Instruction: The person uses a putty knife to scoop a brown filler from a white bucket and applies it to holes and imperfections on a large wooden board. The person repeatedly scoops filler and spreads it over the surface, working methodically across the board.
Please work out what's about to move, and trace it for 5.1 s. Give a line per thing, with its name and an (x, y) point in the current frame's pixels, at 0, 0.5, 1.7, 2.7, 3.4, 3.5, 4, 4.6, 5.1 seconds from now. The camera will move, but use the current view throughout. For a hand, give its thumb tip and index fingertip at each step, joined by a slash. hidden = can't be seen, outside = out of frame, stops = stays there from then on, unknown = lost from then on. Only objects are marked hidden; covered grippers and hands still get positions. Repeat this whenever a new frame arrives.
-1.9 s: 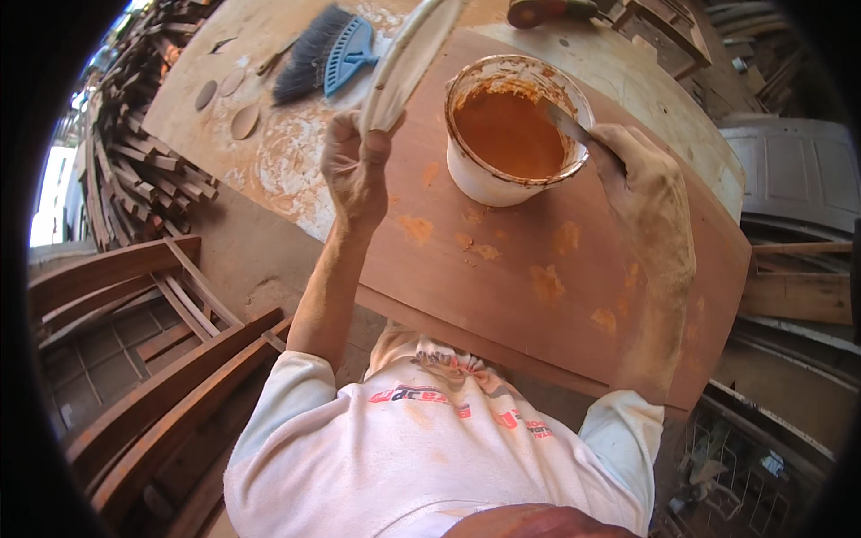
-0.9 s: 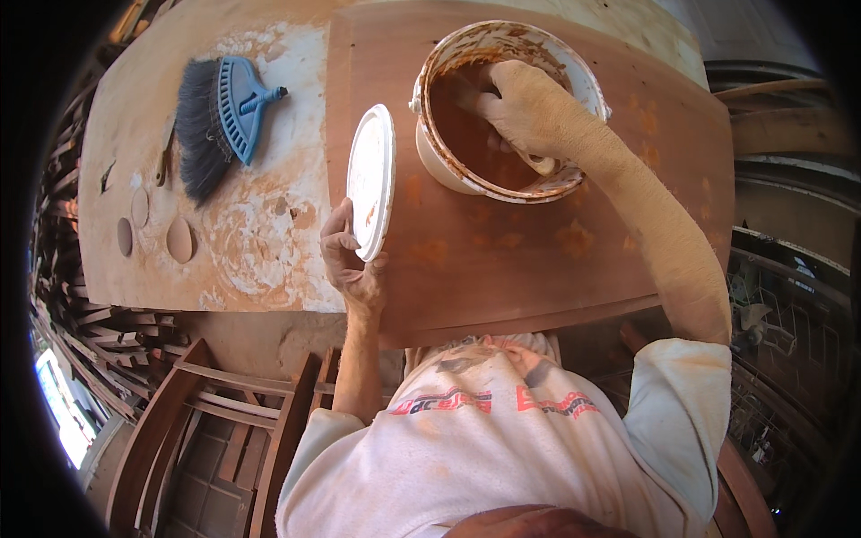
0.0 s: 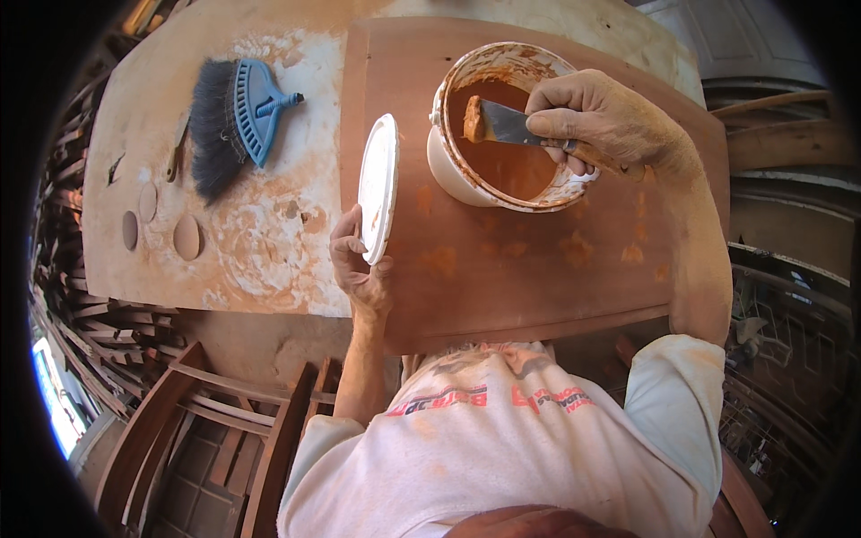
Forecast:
metal putty knife: (522, 129) (598, 180) (652, 111) (647, 109) (645, 109) (643, 110) (645, 106) (632, 102) (636, 90)
left hand: (389, 263)/(366, 243) (408, 248)/(373, 231) (466, 179)/(432, 126) (406, 190)/(364, 158) (390, 210)/(372, 181) (396, 219)/(385, 194) (426, 180)/(403, 146) (442, 179)/(388, 140) (448, 173)/(401, 136)
right hand: (530, 125)/(538, 141) (604, 185)/(602, 193) (654, 119)/(654, 115) (653, 117)/(650, 114) (650, 120)/(648, 108) (647, 122)/(645, 108) (655, 119)/(649, 107) (636, 107)/(633, 99) (645, 97)/(640, 88)

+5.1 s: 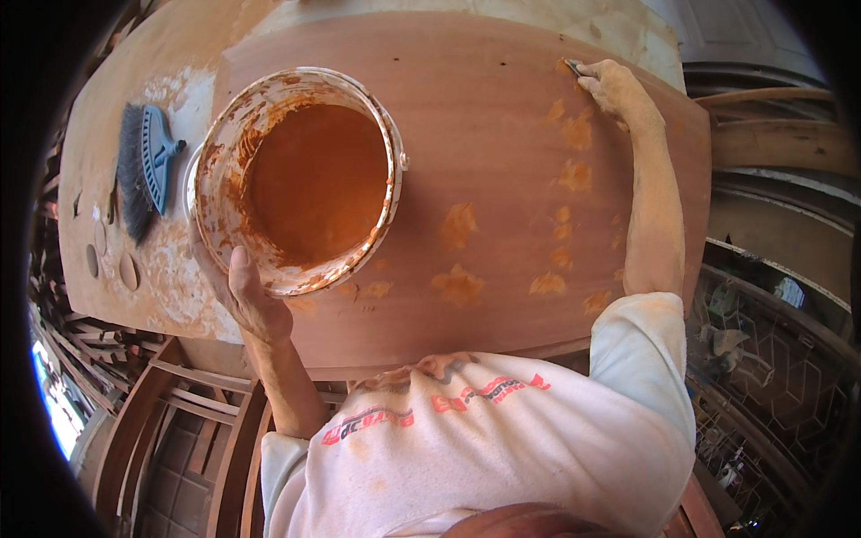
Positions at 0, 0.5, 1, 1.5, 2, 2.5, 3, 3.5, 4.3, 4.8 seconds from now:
metal putty knife: (576, 71) (512, 74) (499, 75) (514, 92) (451, 92) (416, 70) (355, 89) (327, 77) (322, 87) (326, 99)
left hand: (234, 252)/(214, 206) (208, 242)/(190, 199) (214, 232)/(194, 182) (212, 231)/(198, 174) (209, 286)/(179, 237) (210, 314)/(190, 260) (209, 326)/(197, 249) (223, 327)/(203, 246) (227, 322)/(203, 245) (220, 319)/(198, 242)
right hand: (586, 79)/(583, 68) (524, 88)/(524, 80) (513, 89)/(510, 78) (523, 94)/(524, 84) (459, 107)/(459, 95) (418, 79)/(425, 75) (351, 96)/(358, 97) (327, 85)/(329, 68) (319, 93)/(334, 83) (336, 105)/(339, 87)

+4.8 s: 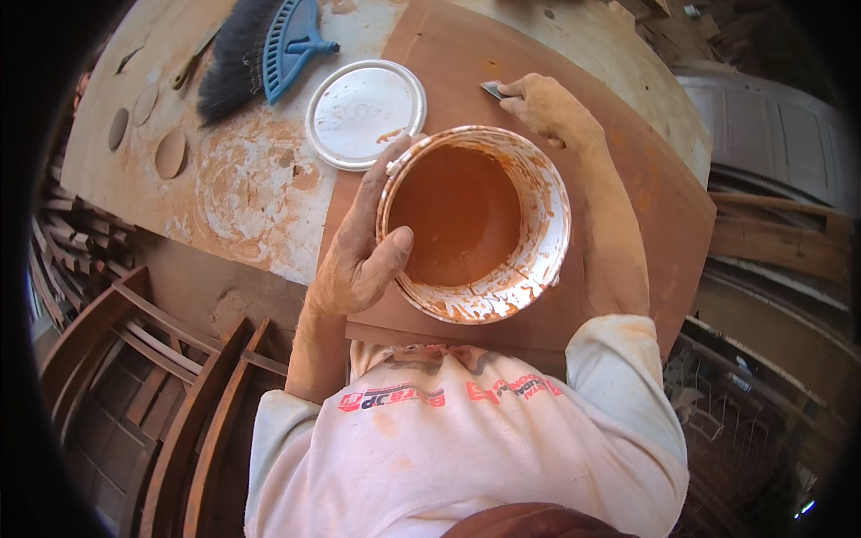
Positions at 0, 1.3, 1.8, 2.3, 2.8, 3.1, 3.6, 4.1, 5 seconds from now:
metal putty knife: (496, 91) (548, 363) (524, 359) (579, 196) (517, 78) (502, 79) (492, 94) (488, 72) (485, 70)
left hand: (412, 233)/(400, 144) (361, 139)/(379, 94) (337, 133)/(361, 101) (277, 105)/(268, 93) stops
right hand: (510, 102)/(507, 87) (543, 376)/(543, 366) (524, 372)/(514, 368) (574, 220)/(566, 211) (523, 89)/(521, 78) (510, 98)/(510, 84) (503, 103)/(502, 90) (504, 92)/(497, 79) (517, 84)/(501, 74)

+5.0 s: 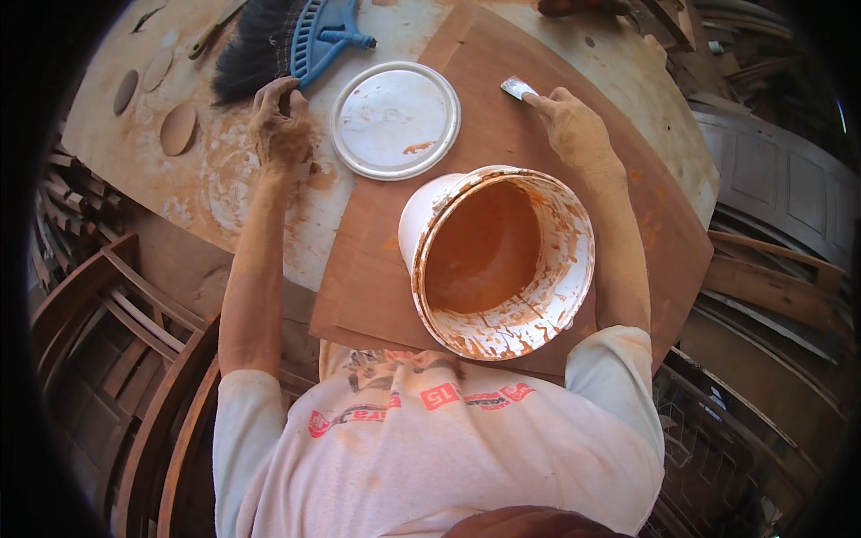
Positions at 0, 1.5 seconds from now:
metal putty knife: (522, 93) (564, 134)
right hand: (551, 113)/(536, 99) (578, 150)/(563, 127)

